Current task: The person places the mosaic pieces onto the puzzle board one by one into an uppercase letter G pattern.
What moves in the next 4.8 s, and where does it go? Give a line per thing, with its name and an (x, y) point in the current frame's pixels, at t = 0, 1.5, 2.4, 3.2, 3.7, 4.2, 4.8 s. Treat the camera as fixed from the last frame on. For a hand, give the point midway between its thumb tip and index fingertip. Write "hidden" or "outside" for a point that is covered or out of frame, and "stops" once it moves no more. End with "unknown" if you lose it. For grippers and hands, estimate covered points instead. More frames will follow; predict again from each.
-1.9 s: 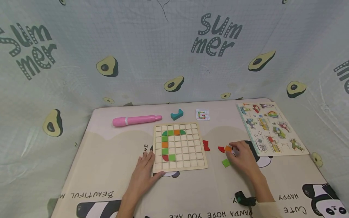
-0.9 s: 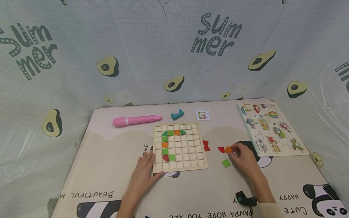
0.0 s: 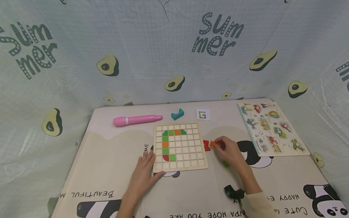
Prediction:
orange square mosaic tile: (213, 145) (179, 157) stops
right hand: (212, 145) (178, 156) (182, 153) (199, 147) (205, 148) stops

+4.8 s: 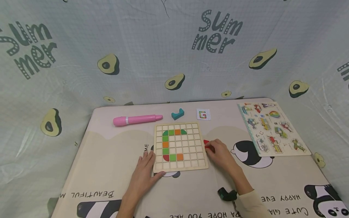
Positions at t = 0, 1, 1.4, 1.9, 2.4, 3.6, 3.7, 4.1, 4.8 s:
red quarter-circle mosaic tile: (207, 146) (207, 146) (198, 150) (189, 154) (186, 156) stops
right hand: (204, 149) (204, 149) (197, 149) (187, 153) (184, 157) (189, 154) (191, 153) (201, 152) (217, 156)

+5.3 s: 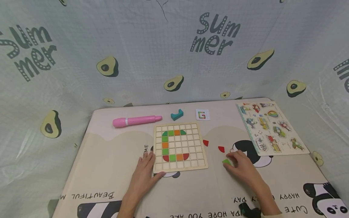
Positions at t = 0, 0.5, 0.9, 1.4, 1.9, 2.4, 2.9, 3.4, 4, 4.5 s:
green square mosaic tile: (226, 162) (226, 162) (226, 161) (217, 152) (201, 147) (188, 147) (185, 150) stops
right hand: (223, 161) (223, 163) (224, 161) (214, 152) (200, 146) (186, 146) (183, 149) (183, 149) (188, 144) (198, 140)

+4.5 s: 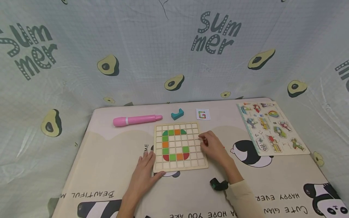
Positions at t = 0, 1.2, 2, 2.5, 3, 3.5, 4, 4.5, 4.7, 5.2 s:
red quarter-circle mosaic tile: (206, 142) (207, 141) (202, 138) (194, 138) (186, 141) stops
right hand: (198, 140) (203, 143) (199, 138) (191, 139) (183, 142) (181, 143) (182, 144) (186, 141) (190, 141) (202, 142)

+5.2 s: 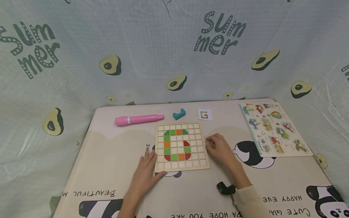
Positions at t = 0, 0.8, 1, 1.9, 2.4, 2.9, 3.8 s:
red quarter-circle mosaic tile: (224, 149) (224, 148) (225, 148) (223, 143) (213, 141) (200, 140) hidden
right hand: (204, 143) (221, 148) (221, 148) (218, 144) (209, 140) (196, 140) unknown

